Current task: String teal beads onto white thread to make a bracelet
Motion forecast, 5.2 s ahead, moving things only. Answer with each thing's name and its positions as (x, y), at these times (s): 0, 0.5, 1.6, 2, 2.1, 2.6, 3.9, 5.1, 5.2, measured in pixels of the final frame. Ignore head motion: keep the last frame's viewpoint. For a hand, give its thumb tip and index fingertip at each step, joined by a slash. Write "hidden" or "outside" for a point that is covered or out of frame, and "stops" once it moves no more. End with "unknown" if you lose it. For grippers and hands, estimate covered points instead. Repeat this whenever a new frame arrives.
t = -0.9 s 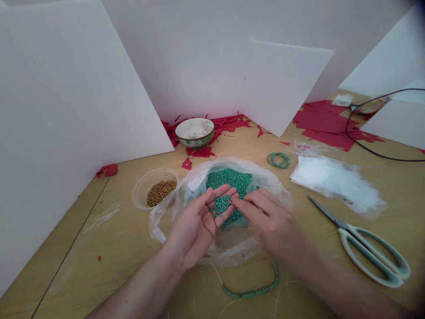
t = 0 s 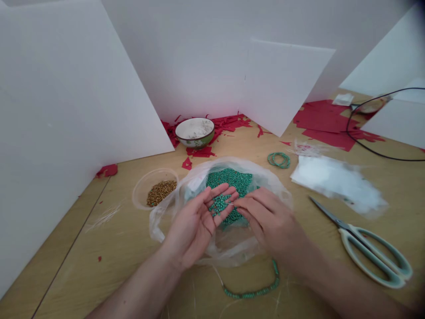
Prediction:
handful of teal beads: (221, 204) (222, 206) (227, 213) (227, 214) (222, 209) (219, 204) hidden hidden hidden
left hand: (212, 188)/(227, 185) (215, 189)/(228, 187) (231, 202)/(233, 200) (230, 200)/(236, 199) (222, 195)/(230, 192) (215, 191)/(227, 187) (232, 194)/(234, 198) (232, 197)/(233, 201) (231, 197)/(233, 201)
right hand: (244, 211)/(236, 210) (242, 210)/(233, 210) (243, 209)/(233, 206) (246, 209)/(231, 201) (247, 208)/(232, 202) (244, 210)/(234, 206) (243, 209)/(245, 200) (249, 208)/(247, 208) (249, 208)/(247, 209)

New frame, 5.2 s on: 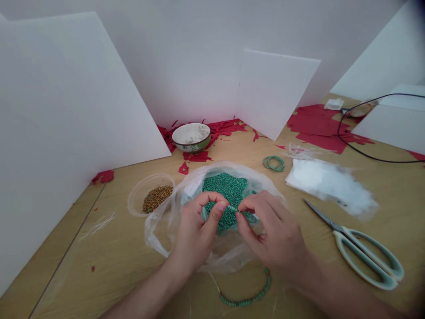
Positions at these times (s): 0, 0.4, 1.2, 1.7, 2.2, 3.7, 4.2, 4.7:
thread strung with teal beads: (258, 297) (257, 298) (257, 298) (259, 296) (255, 290) (255, 294) (258, 291) (260, 287)
left hand: (225, 202)/(227, 207) (226, 205)/(229, 209) (228, 209)/(230, 212) (229, 212)/(231, 216) (209, 195)/(210, 196) (217, 312)/(222, 318) (235, 305)/(235, 308) (246, 295)/(245, 299)
right hand: (243, 213)/(241, 215) (240, 215)/(241, 211) (240, 217)/(239, 214) (240, 218)/(240, 221) (229, 223)/(231, 226) (321, 255)/(318, 251) (316, 251)/(315, 249) (317, 253)/(313, 252)

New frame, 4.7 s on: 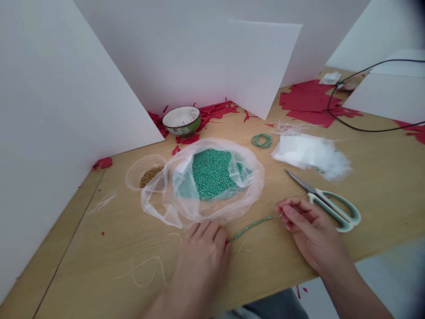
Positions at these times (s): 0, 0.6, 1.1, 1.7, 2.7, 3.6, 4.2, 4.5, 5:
thread strung with teal beads: (236, 235) (245, 231) (254, 227) (232, 236) (218, 243) (216, 243) (214, 239) (215, 240) (221, 239)
left hand: (226, 242)/(226, 246) (240, 233)/(239, 237) (244, 227)/(242, 229) (218, 227)/(221, 232) (175, 250)/(181, 253) (186, 250)/(190, 254) (195, 245)/(196, 250) (202, 245)/(205, 250) (215, 242)/(218, 245)
right hand: (284, 205)/(283, 206) (284, 207)/(282, 209) (284, 206)/(281, 209) (285, 206)/(284, 206) (274, 209)/(277, 206) (267, 208)/(268, 206) (268, 209)/(268, 207) stops

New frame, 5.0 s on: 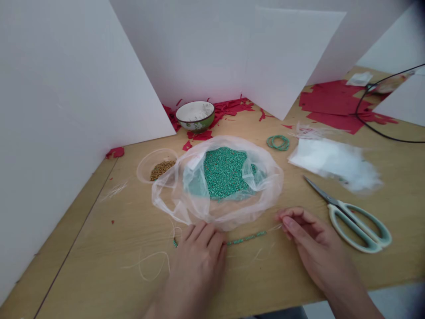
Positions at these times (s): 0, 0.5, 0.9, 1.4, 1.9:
thread strung with teal beads: (231, 243) (242, 239) (198, 247) (247, 237) (233, 241)
left hand: (224, 244)/(227, 247) (239, 242)/(241, 244) (250, 238)/(250, 244) (239, 253)/(244, 254) (215, 260)/(224, 249)
right hand: (284, 218)/(281, 217) (283, 219)/(279, 218) (284, 218)/(280, 218) (286, 213)/(282, 211) (276, 214)/(272, 211)

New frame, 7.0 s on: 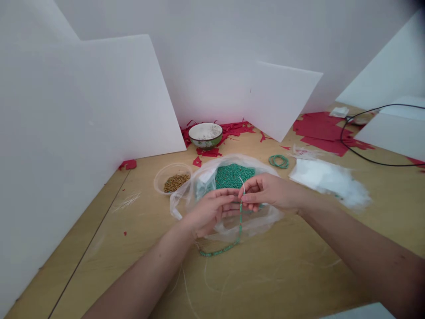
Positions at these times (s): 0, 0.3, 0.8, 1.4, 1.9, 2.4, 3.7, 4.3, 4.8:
thread strung with teal beads: (233, 245) (233, 243) (232, 244) (228, 247) (234, 246) (240, 244) (259, 223) (248, 240) (240, 243)
left hand: (239, 196)/(243, 194) (243, 204)/(247, 204) (242, 202)/(243, 200) (198, 253)/(203, 257) (211, 253)/(212, 260) (226, 250)/(228, 252) (255, 229)/(258, 222) (268, 216)/(264, 216) (258, 208)/(253, 212)
right hand: (241, 201)/(240, 201) (243, 200)/(241, 200) (243, 199)/(242, 199) (256, 207)/(254, 207) (258, 212)/(258, 212) (260, 213)/(260, 213) (265, 217)/(262, 216) (263, 213)/(260, 213) (255, 208)/(252, 207)

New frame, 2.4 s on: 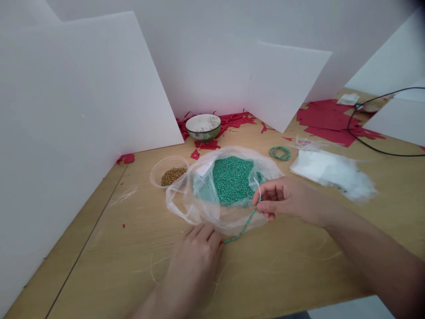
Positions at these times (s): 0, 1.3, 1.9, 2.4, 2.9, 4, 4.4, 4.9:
thread strung with teal beads: (235, 237) (255, 217) (243, 234) (234, 237) (229, 236) (222, 238) (214, 249) (210, 247)
left hand: (221, 242)/(224, 244) (251, 223)/(254, 216) (264, 210)/(260, 210) (254, 202)/(249, 205) (246, 195)/(244, 201) (239, 197)/(237, 203) (231, 208)/(230, 214) (232, 202)/(231, 206)
right hand: (256, 206)/(256, 207) (261, 210)/(259, 209) (259, 207)/(257, 206) (251, 202)/(249, 200) (244, 198)/(240, 194) (238, 195)/(238, 196) (238, 176)/(237, 177) (228, 200)/(227, 205)

